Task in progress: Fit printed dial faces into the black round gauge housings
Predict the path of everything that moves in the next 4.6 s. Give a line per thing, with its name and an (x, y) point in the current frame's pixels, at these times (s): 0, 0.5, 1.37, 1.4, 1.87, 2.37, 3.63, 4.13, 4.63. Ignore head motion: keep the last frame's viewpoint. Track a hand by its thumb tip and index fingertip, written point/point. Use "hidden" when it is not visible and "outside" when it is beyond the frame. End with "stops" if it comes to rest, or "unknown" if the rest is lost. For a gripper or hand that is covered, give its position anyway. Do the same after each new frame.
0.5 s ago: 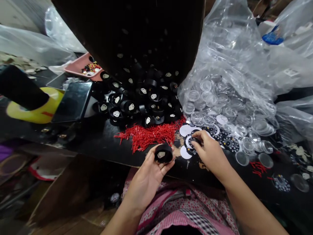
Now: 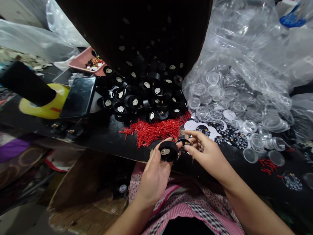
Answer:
black round gauge housing: (168, 151) (176, 147) (155, 152) (154, 152) (145, 153) (155, 145) hidden (179, 148) (179, 149)
black printed dial face: (184, 142) (179, 150) (156, 152) (155, 152) (144, 153) (155, 144) hidden (179, 148) (179, 150)
small red gauge needle: hidden hidden hidden hidden hidden (167, 147) hidden (179, 150) hidden
clear round plastic cover: hidden hidden hidden hidden hidden hidden hidden (219, 112) (181, 148)
left hand: (158, 147)/(169, 141) (174, 150)/(174, 139) (159, 155)/(158, 147) (155, 154)/(154, 146) (146, 152)/(146, 146) (158, 146)/(157, 135) unknown
right hand: (186, 147)/(183, 134) (183, 144)/(181, 141) (175, 147)/(172, 146) (174, 145)/(172, 145) (163, 141)/(166, 142) (169, 149)/(172, 153) (178, 148)/(177, 151) (213, 119)/(212, 112) (187, 145)/(177, 136)

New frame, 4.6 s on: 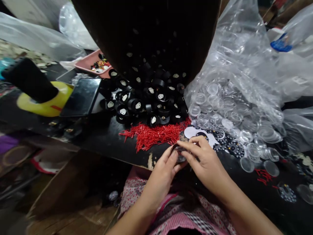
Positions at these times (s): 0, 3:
black round gauge housing: (154, 121) (170, 147)
left hand: (176, 148)/(182, 143) (165, 145)/(172, 139)
right hand: (188, 151)/(178, 141) (196, 152)/(191, 147)

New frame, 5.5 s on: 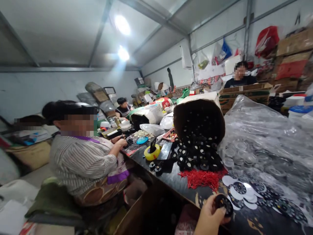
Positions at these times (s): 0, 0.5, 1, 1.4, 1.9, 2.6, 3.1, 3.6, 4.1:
black round gauge housing: (223, 206) (218, 198) (213, 192) (223, 201) (205, 187) (216, 185) (217, 186) (217, 187) (219, 192)
black printed dial face: (224, 206) (218, 197) (214, 192) (210, 190) (205, 187) (216, 185) (218, 187) (219, 189) (220, 192)
left hand: (227, 207)/(224, 198) (219, 198)/(216, 190) (215, 190)/(214, 188) (222, 206)/(223, 196) (205, 185)/(206, 183) (216, 186)/(216, 181) (219, 189)/(217, 184) (217, 191)/(217, 184) (216, 188)/(219, 186)

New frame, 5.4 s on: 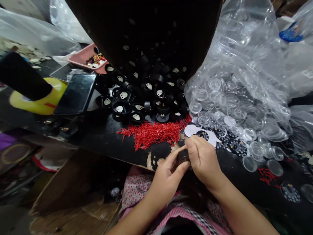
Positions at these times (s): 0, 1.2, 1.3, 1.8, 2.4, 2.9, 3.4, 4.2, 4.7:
black round gauge housing: (136, 118) (135, 129) (156, 145) (177, 145) (184, 154) (185, 154) (165, 155) (153, 152) (163, 149)
black printed dial face: (202, 136) (204, 137) (202, 138) (194, 150) (186, 156) (187, 155) (166, 157) (153, 152) (162, 148)
left hand: (190, 160)/(190, 144) (140, 131)/(133, 125) (156, 143)/(153, 135) (170, 142)/(178, 138) (182, 153)/(186, 143) (184, 154)/(187, 144) (166, 160)/(166, 148) (157, 150)/(158, 146) (165, 149)/(168, 144)
right hand: (187, 139)/(187, 153) (200, 142)/(201, 132) (201, 140)/(203, 130) (196, 145)/(186, 139) (190, 150)/(189, 150) (189, 148)/(190, 148) (183, 154)/(179, 154) (174, 141)/(175, 143) (178, 149)/(179, 152)

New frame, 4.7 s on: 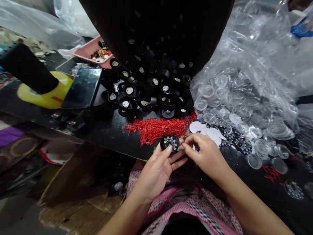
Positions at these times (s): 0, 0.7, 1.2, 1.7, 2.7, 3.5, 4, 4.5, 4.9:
black round gauge housing: (170, 144) (183, 142) (183, 145) (183, 147) (182, 151) (191, 155) (181, 157) hidden hidden
black round gauge housing: (126, 106) (126, 106) (126, 106) (126, 106) (126, 106) (126, 106) (126, 106) (129, 107) (172, 144)
black printed dial face: (170, 143) (185, 143) (186, 147) (186, 148) (183, 152) (192, 156) hidden hidden hidden
small red gauge needle: (183, 144) (185, 146) (185, 150) (184, 150) (182, 151) hidden hidden hidden hidden
clear round plastic cover: hidden hidden hidden hidden (215, 113) (192, 156) (182, 159) hidden hidden
left hand: (173, 144)/(175, 140) (186, 146)/(185, 136) (187, 152)/(185, 143) (185, 151)/(185, 142) (189, 149)/(186, 146) (193, 157)/(194, 140) (179, 166)/(181, 150) (134, 112)/(122, 96) (169, 146)/(164, 125)
right hand: (185, 144)/(185, 147) (189, 147)/(189, 151) (192, 150)/(194, 156) (189, 153)/(194, 161) (213, 112)/(211, 110) (195, 133)/(195, 148) (190, 141)/(188, 148) (174, 154)/(175, 161) (179, 145)/(177, 144)

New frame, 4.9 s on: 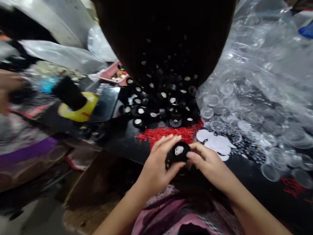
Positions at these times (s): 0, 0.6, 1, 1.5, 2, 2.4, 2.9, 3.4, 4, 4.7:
black round gauge housing: (179, 153) (187, 161) (185, 154) (189, 155) (192, 159) (192, 167) (167, 160) (172, 158) (184, 152) (183, 158)
black printed dial face: hidden (221, 145) (205, 159) (191, 157) (194, 161) (193, 169) (168, 160) (173, 158) (185, 152) hidden
left hand: (176, 155)/(171, 135) (182, 156)/(187, 152) (179, 149)/(184, 141) (184, 153)/(187, 145) (192, 158)/(194, 147) (194, 171)/(196, 159) (167, 158)/(168, 152) (173, 158)/(175, 152) (185, 156)/(185, 148) (186, 163)/(184, 153)
right hand: (185, 154)/(183, 153) (218, 146)/(220, 136) (196, 160)/(191, 146) (195, 152)/(194, 152) (196, 155)/(196, 155) (200, 166)/(193, 158) (186, 152)/(186, 154) (185, 159)/(188, 162) (190, 156)/(189, 161) (190, 161)/(193, 169)

